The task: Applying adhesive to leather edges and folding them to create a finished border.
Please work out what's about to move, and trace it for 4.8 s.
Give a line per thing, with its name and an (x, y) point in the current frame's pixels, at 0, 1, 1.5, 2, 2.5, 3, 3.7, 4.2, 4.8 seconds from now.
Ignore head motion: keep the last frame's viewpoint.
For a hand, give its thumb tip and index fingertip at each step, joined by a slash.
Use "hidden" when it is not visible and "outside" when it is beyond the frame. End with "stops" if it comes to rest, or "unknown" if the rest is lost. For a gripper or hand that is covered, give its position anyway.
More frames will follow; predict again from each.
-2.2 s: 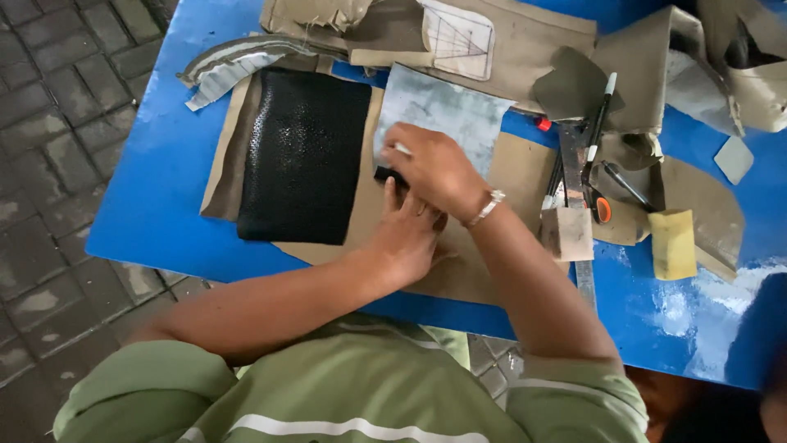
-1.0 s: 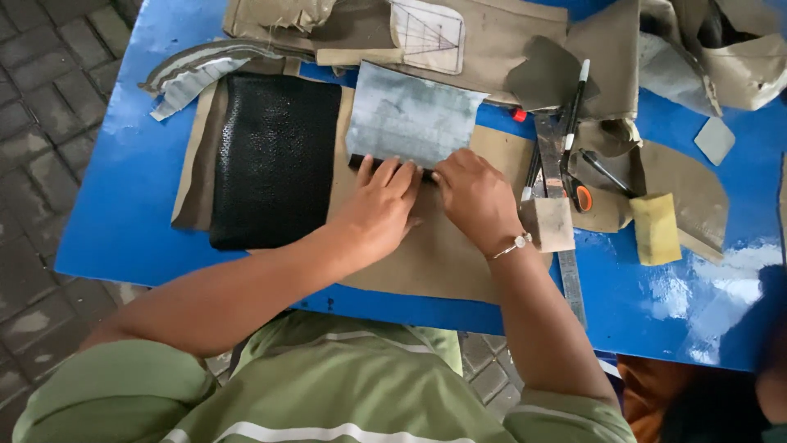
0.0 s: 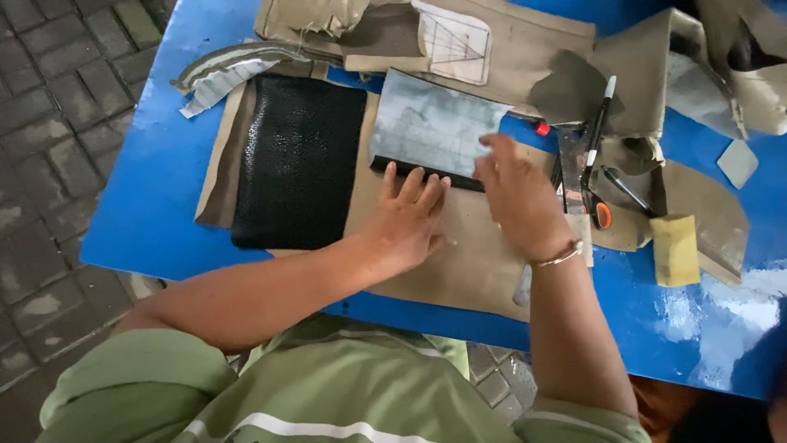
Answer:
small white glue tube: hidden hidden hidden hidden hidden hidden (407, 110) (489, 138) (418, 119)
left hand: (449, 239)/(444, 185) (440, 244)/(445, 185) (442, 240)/(439, 200) (451, 240)/(444, 183) (451, 225)/(445, 163) (449, 221)/(440, 167) (445, 221)/(439, 182) (443, 226)/(442, 170) (447, 222)/(438, 180)
right hand: (484, 163)/(483, 147) (454, 146)/(446, 132) (405, 139)/(393, 124) (490, 165)/(483, 155) (462, 176)/(465, 175) (484, 175)/(480, 146) (393, 115)/(387, 85) (475, 139)/(470, 126) (405, 120)/(398, 108)

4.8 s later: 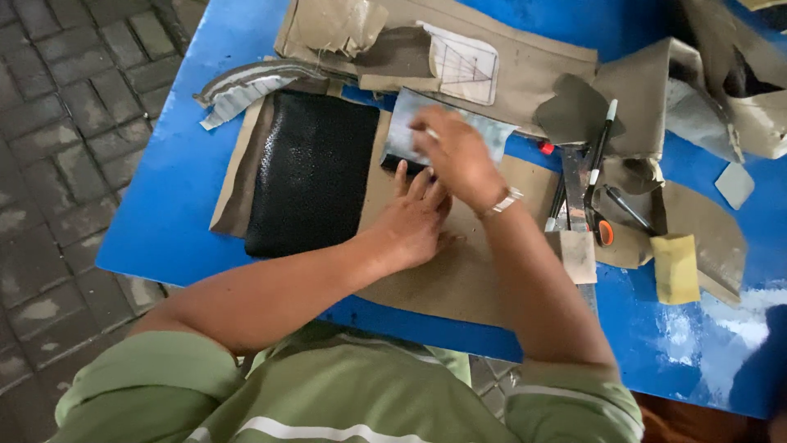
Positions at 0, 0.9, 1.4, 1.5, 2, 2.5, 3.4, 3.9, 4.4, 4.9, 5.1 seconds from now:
black leather piece with grey backing: (450, 138) (442, 139) (447, 142) (447, 142) (448, 136) (448, 134) (450, 150) (446, 154) (450, 156) (442, 152) (435, 151)
small white glue tube: (430, 135) (442, 136) hidden hidden hidden hidden hidden (492, 153) (414, 127) (494, 161) (454, 146)
left hand: (455, 235)/(447, 194) (452, 235)/(447, 193) (461, 238)/(453, 186) (461, 237)/(452, 186) (460, 218)/(456, 165) (442, 189)/(454, 164) (448, 205)/(451, 189) (458, 226)/(455, 190) (458, 234)/(453, 204) (452, 234)/(458, 188) (455, 236)/(454, 196)
right hand: (418, 136)/(411, 124) (427, 140)/(418, 131) (500, 174)/(491, 160) (484, 188)/(480, 174) (481, 181)/(481, 174) (481, 173)/(483, 166) (480, 196)/(483, 188) (489, 159)/(489, 122) (406, 131)/(399, 112) (491, 168)/(486, 156) (451, 153)/(446, 145)

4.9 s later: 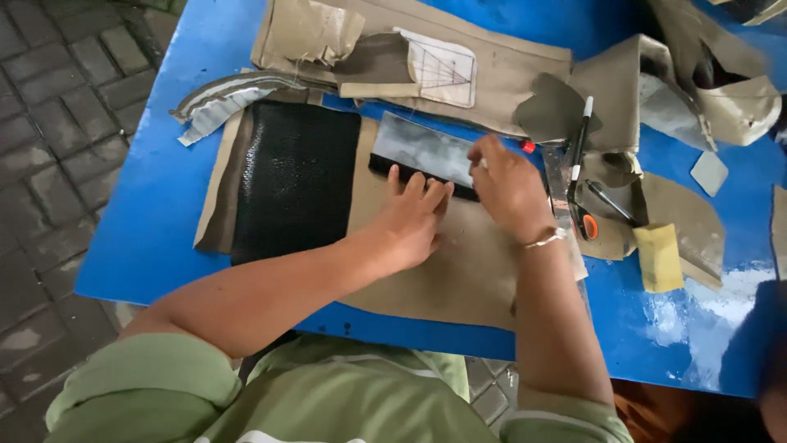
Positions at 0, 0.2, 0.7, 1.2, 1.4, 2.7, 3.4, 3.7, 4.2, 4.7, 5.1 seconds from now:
small white glue tube: (480, 162) (439, 150) (439, 149) (390, 138) (439, 146) hidden hidden hidden (394, 133) (392, 130) (487, 156)
left hand: (442, 237)/(445, 191) (445, 240)/(442, 199) (446, 239)/(442, 198) (441, 240)/(443, 194) (443, 237)/(442, 195) (412, 182)/(418, 181) (435, 205)/(446, 178) (442, 215)/(445, 181) (439, 215)/(440, 196) (446, 224)/(442, 196) (447, 221)/(445, 178)
right hand: (477, 170)/(471, 158) (437, 157)/(431, 149) (444, 161)/(439, 149) (391, 144)/(386, 133) (440, 153)/(431, 142) (470, 194)/(469, 184) (489, 182)/(474, 167) (469, 155)/(468, 145) (385, 138)/(376, 134) (380, 133)/(377, 126) (474, 158)/(471, 153)

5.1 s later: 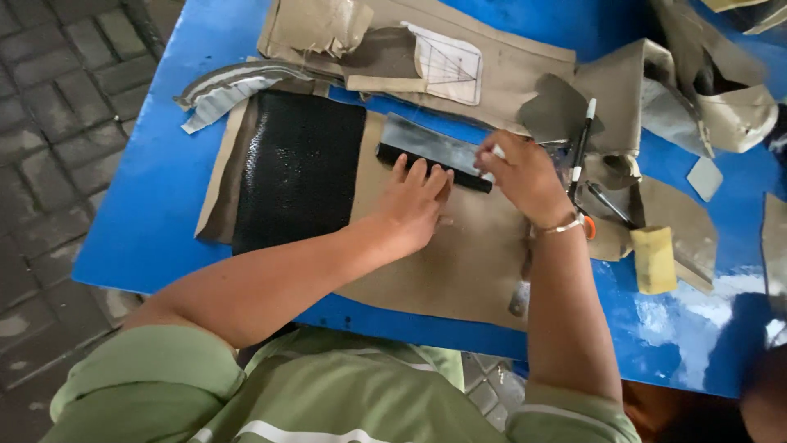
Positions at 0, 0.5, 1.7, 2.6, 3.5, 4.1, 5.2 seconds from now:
black leather piece with grey backing: (437, 153) (441, 155) (437, 148) (436, 150) (443, 148) (453, 154) (429, 173)
small white glue tube: (493, 155) (398, 124) (485, 144) (491, 146) (519, 143) hidden (449, 149)
left hand: (450, 219)/(449, 176) (444, 220)/(443, 194) (446, 213)/(450, 171) (446, 217)/(447, 171) (446, 212)/(451, 162) (427, 164)/(440, 151) (443, 226)/(443, 197)
right hand: (480, 157)/(477, 152) (391, 127)/(388, 120) (476, 144)/(476, 141) (480, 145)/(481, 141) (507, 147)/(506, 144) (474, 169)/(483, 164) (439, 153)/(439, 147)

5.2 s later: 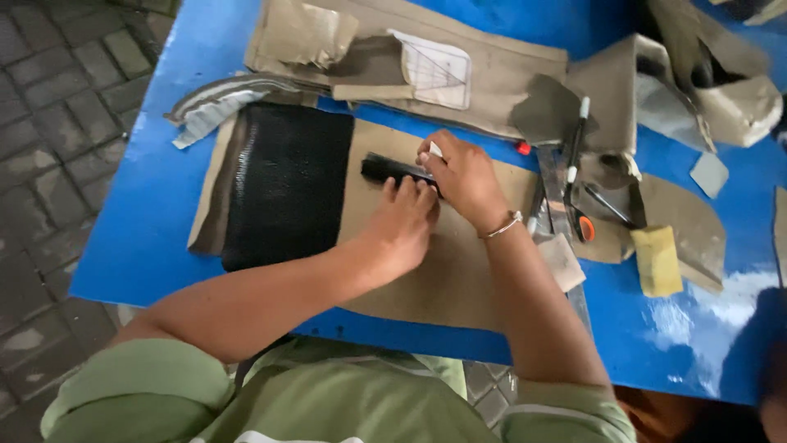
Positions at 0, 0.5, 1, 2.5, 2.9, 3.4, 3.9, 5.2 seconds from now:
black leather piece with grey backing: (416, 176) (418, 182) (416, 181) (410, 175) (423, 180) (432, 185) (430, 192) (409, 208)
small white glue tube: (433, 151) (358, 134) (374, 130) (413, 142) (486, 167) hidden hidden hidden
left hand: (432, 229)/(431, 199) (435, 235)/(434, 205) (435, 236)/(434, 205) (424, 231)/(426, 198) (435, 233)/(430, 187) (406, 177)/(417, 167) (405, 179)/(401, 183) (393, 222)/(411, 194)
right hand: (423, 156)/(424, 149) (357, 144)/(365, 137) (362, 139)/(362, 131) (401, 147)/(402, 140) (473, 168)/(477, 163) (459, 181)/(460, 181) (457, 191)/(459, 186) (441, 216)/(439, 214)

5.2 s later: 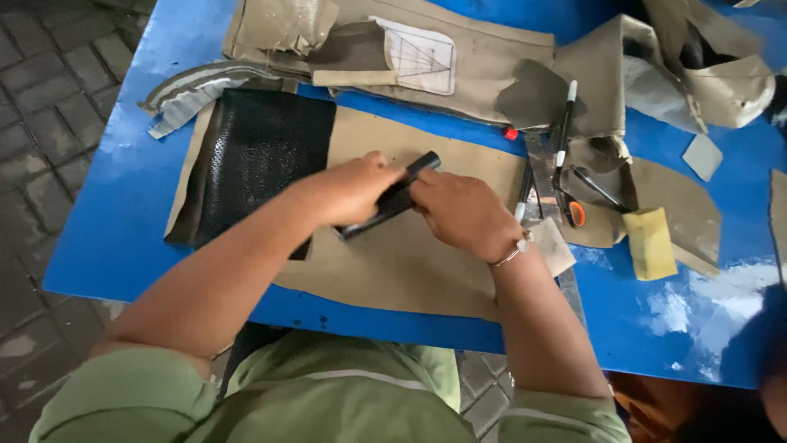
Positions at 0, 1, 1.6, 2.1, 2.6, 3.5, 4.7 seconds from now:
black leather piece with grey backing: (393, 197) (428, 129) (423, 140) (426, 135) (416, 139) (415, 139) (423, 143)
small white glue tube: hidden hidden (453, 184) (415, 174) (392, 180) (414, 180) (452, 192)
left hand: (378, 212)/(396, 184) (395, 188)/(387, 196) (387, 155)/(387, 174) (373, 159)/(378, 161) (401, 271)/(388, 219) (408, 271)/(393, 212) (417, 261)/(413, 213)
right hand: (426, 204)/(425, 202) (446, 190)/(444, 190) (465, 140)/(446, 131) (410, 160)/(406, 151) (382, 178)/(382, 168) (403, 184)/(403, 177) (449, 193)/(449, 188)

